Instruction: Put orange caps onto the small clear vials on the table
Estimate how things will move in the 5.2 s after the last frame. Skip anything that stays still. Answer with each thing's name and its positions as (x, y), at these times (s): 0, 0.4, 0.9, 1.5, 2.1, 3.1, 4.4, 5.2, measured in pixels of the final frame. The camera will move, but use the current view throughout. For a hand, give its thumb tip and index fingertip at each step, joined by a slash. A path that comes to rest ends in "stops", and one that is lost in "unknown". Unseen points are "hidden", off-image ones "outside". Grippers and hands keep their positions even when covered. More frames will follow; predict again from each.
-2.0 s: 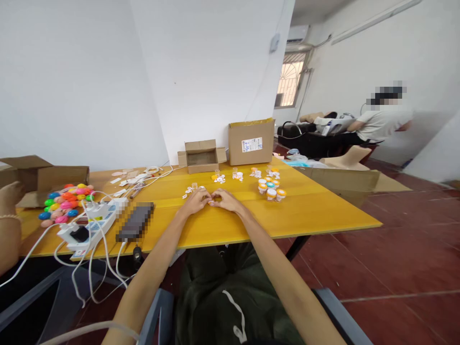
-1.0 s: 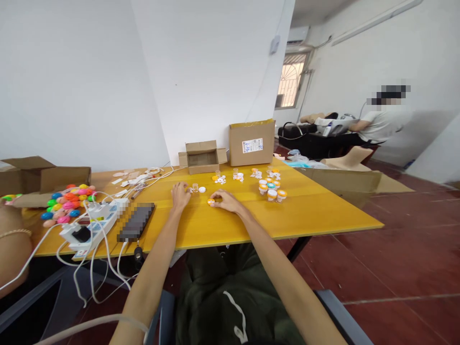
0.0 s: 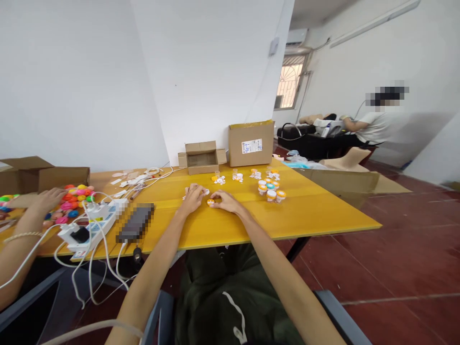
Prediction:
left hand: (204, 194)/(207, 195) (208, 191)/(208, 197) (212, 196)/(210, 202) (213, 197)/(209, 203) (215, 197)/(207, 204) (216, 201)/(210, 201) (217, 203)/(211, 200) (216, 205)/(213, 198)

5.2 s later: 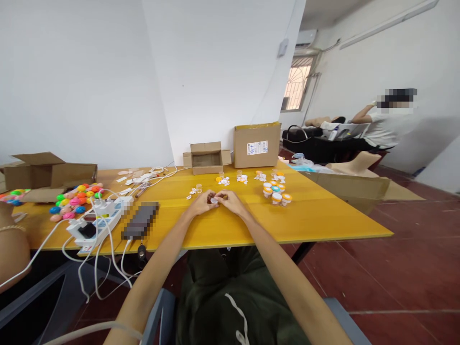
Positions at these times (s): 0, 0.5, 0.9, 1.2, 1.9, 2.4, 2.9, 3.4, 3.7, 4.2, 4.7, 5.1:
left hand: (220, 206)/(217, 199) (221, 206)/(218, 198) (219, 204)/(219, 194) (219, 204)/(216, 190) (218, 202)/(214, 195) (218, 201)/(214, 197) (219, 203)/(216, 197) (219, 203)/(214, 197) (219, 204)/(215, 198) (196, 193)/(201, 189) (196, 196)/(196, 188) (195, 195)/(198, 193)

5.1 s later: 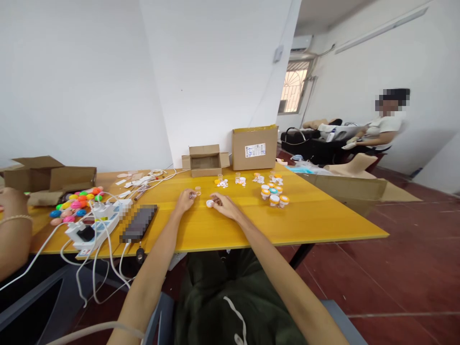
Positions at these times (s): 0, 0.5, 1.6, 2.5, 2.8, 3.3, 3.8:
small white plastic part: (193, 196) (196, 196) (203, 193) (210, 195) (210, 194) stops
left hand: (194, 197)/(197, 195) (200, 200)/(199, 199) (205, 196)/(202, 197) (212, 197)/(210, 198) (212, 197)/(210, 197) (214, 198)/(213, 193) (214, 197)/(216, 192)
right hand: (210, 205)/(207, 200) (209, 205)/(206, 201) (208, 196)/(205, 193) (208, 196)/(208, 196) (209, 195)/(209, 195) (210, 193)/(210, 192) (212, 194)/(213, 193)

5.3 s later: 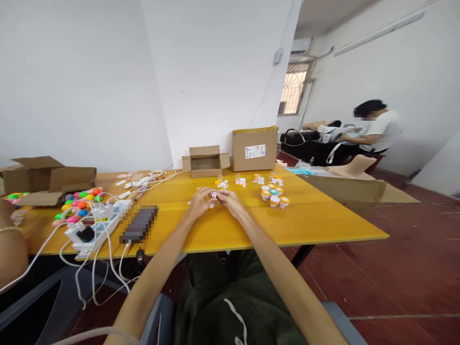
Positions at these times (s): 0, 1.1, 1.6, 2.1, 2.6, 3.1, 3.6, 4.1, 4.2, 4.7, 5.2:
small white plastic clip: (189, 202) (189, 202) (189, 202) (189, 202) (189, 202) (189, 202) (192, 201) (194, 200) (194, 200) (197, 197) (198, 192)
left hand: (217, 199)/(218, 191) (216, 199)/(218, 191) (215, 198)/(216, 189) (216, 198)/(217, 190) (213, 193)/(214, 192) (213, 193)/(213, 195) (210, 191)/(211, 194) (195, 200)/(190, 201) (195, 203)/(191, 203) (197, 199)/(199, 202) (200, 193)/(201, 194)

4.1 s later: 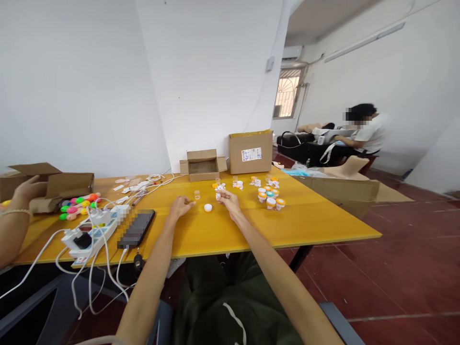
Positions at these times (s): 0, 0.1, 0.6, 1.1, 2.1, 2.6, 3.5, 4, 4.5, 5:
small white plastic clip: (192, 203) (193, 203) (195, 201) (197, 196) (206, 196) stops
left hand: (194, 203)/(188, 205) (194, 206)/(189, 206) (196, 203)/(197, 205) (198, 196)/(199, 198) (210, 199)/(209, 196) stops

